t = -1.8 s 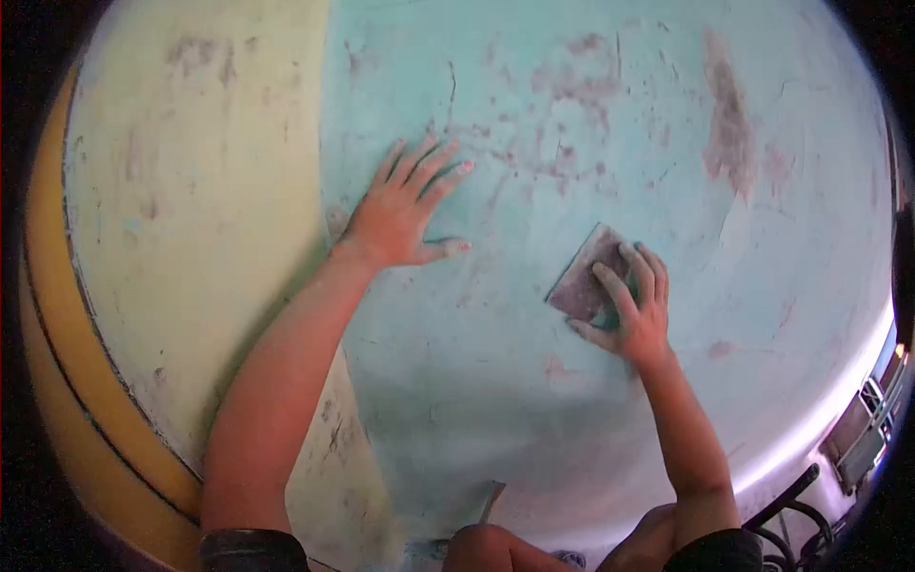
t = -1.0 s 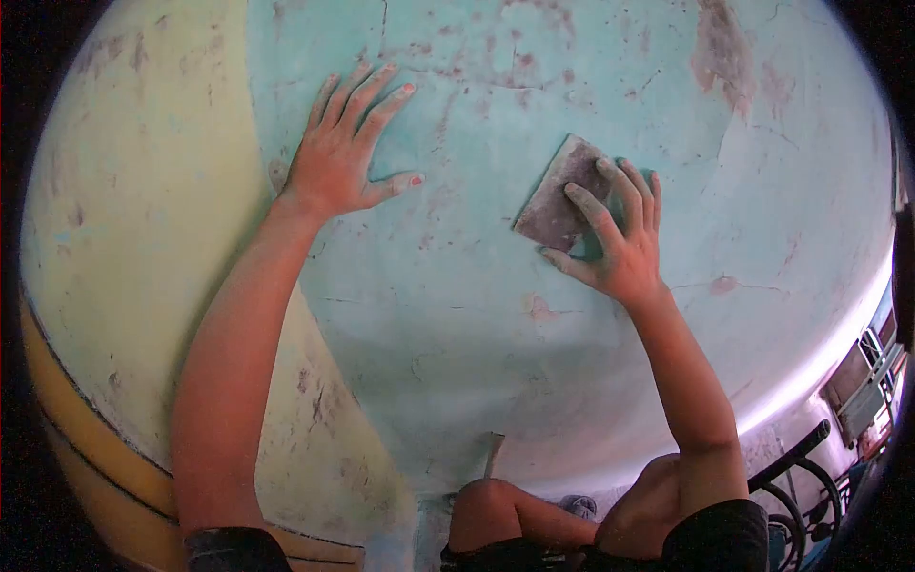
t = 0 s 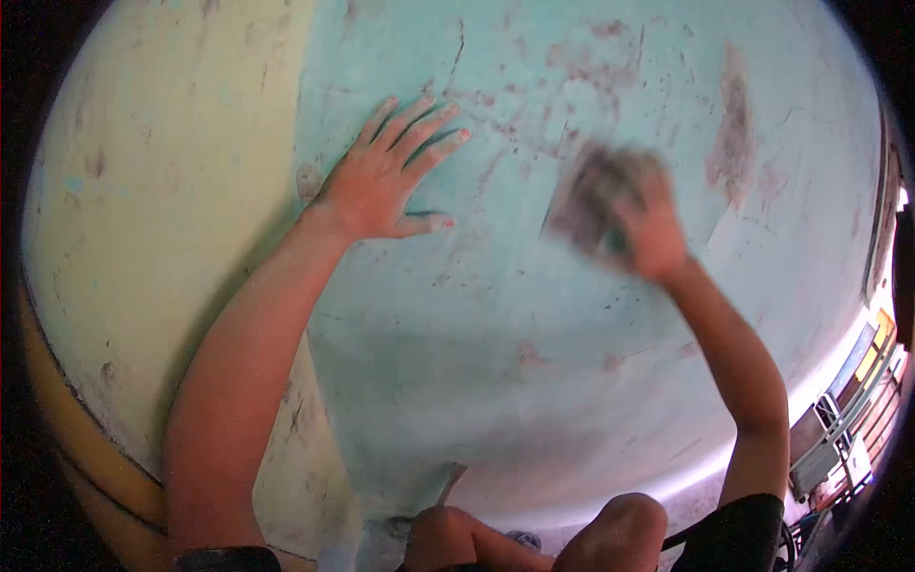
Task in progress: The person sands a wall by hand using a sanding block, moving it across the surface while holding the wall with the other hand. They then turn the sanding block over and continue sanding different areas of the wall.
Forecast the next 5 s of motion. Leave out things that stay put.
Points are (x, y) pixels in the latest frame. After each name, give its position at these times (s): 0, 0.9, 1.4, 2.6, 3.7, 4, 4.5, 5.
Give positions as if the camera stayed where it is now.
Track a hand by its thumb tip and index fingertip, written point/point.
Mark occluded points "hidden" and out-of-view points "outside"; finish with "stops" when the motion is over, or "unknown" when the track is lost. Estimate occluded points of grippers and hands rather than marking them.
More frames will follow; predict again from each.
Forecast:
folded gray sandpaper block: (589, 203) (615, 204) (593, 264) (612, 214) (648, 215) (627, 210) (630, 223) (640, 222)
right hand: (592, 242)/(585, 193) (612, 251)/(619, 189) (597, 313)/(589, 267) (584, 259)/(628, 217) (606, 259)/(668, 218) (597, 258)/(639, 212) (610, 272)/(642, 202) (614, 266)/(651, 199)

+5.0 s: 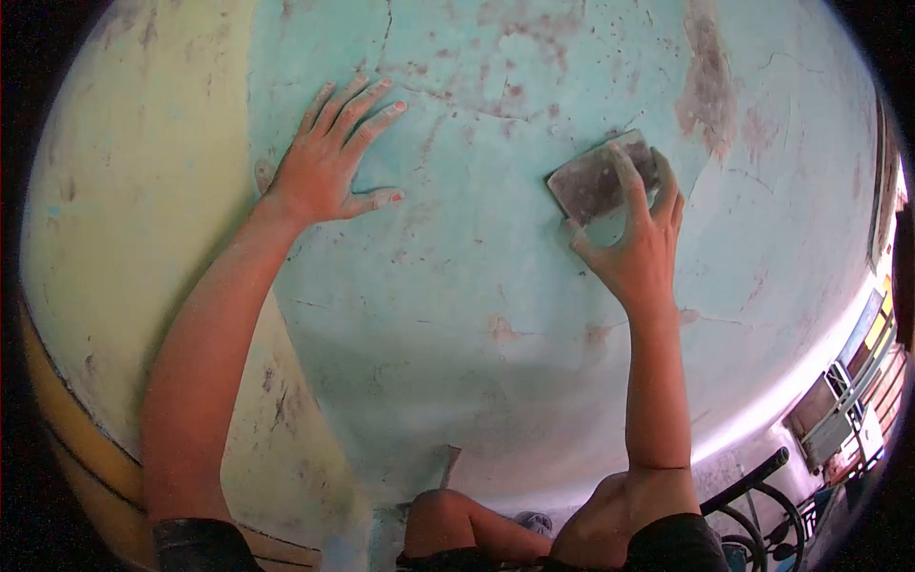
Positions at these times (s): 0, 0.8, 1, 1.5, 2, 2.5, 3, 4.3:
folded gray sandpaper block: (603, 177) (598, 171) (599, 171) (598, 172) (623, 166) (699, 182) (732, 214) (668, 298)
right hand: (582, 228)/(611, 150) (568, 217)/(610, 149) (569, 218)/(610, 150) (569, 218)/(607, 149) (587, 216)/(640, 145) (662, 225)/(721, 161) (699, 263)/(756, 192) (651, 338)/(680, 285)

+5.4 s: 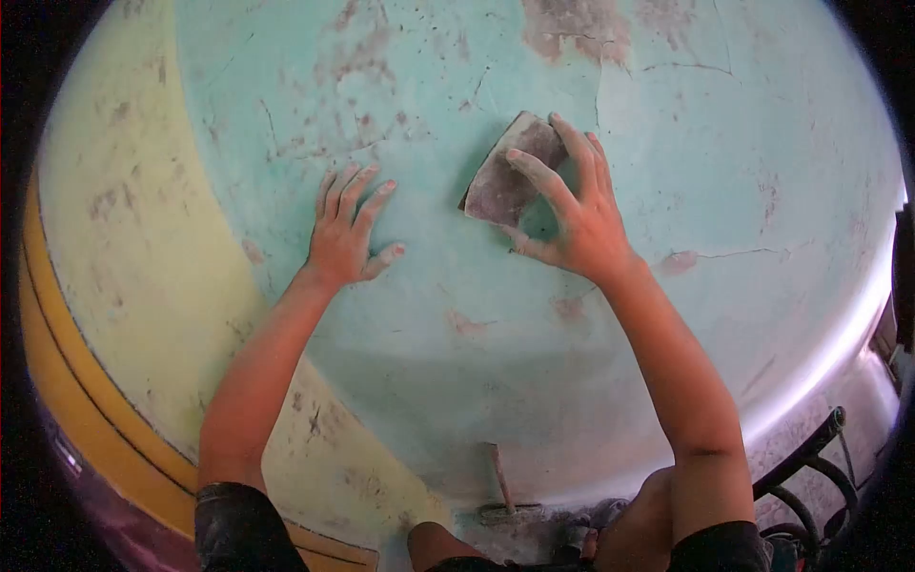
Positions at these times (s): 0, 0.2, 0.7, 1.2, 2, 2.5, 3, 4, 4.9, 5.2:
folded gray sandpaper block: (512, 170) (509, 171) (514, 173) (508, 168) hidden hidden (499, 176) (497, 176) (444, 184) (442, 187)
left hand: (402, 243)/(392, 187) (397, 244)/(389, 192) (333, 210)/(322, 163) (314, 190)/(288, 140) unknown

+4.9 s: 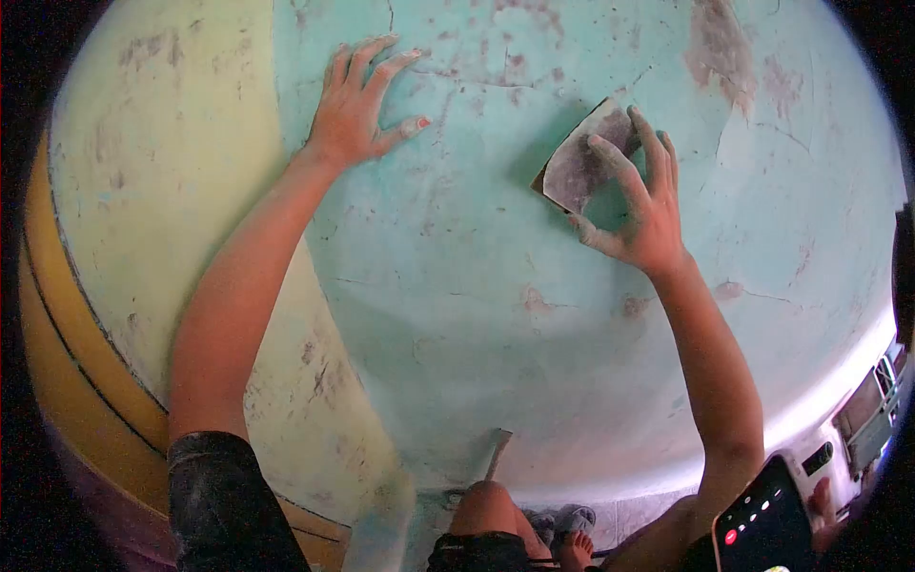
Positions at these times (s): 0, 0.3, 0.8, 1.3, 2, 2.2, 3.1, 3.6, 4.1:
folded gray sandpaper block: (588, 154) (583, 156) (566, 137) (557, 165) (584, 162) stops
left hand: (423, 117)/(412, 51) (425, 119)/(414, 52) (433, 133)/(417, 57) stops
right hand: (582, 214)/(594, 139) (576, 214)/(584, 138) (559, 196)/(570, 116) (558, 219)/(561, 150) (575, 215)/(579, 147) (574, 213)/(580, 147) stops

